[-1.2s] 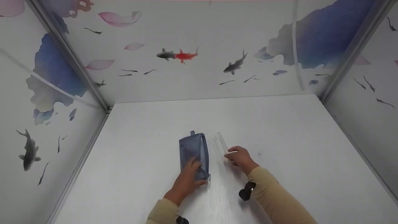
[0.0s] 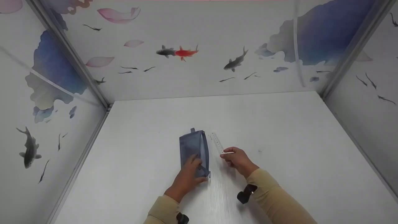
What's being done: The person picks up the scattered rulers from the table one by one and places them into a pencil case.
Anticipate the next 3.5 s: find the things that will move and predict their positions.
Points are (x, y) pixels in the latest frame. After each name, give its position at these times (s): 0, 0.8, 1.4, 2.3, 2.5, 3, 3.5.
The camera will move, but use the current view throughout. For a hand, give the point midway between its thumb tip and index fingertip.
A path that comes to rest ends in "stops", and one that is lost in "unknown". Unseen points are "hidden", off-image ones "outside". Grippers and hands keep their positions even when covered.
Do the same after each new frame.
clear plastic ruler: (218, 144) (210, 144) (205, 146) (203, 147) hidden hidden hidden
right hand: (225, 154) (216, 154) (212, 153) (210, 153) (212, 152) (217, 152) (224, 152)

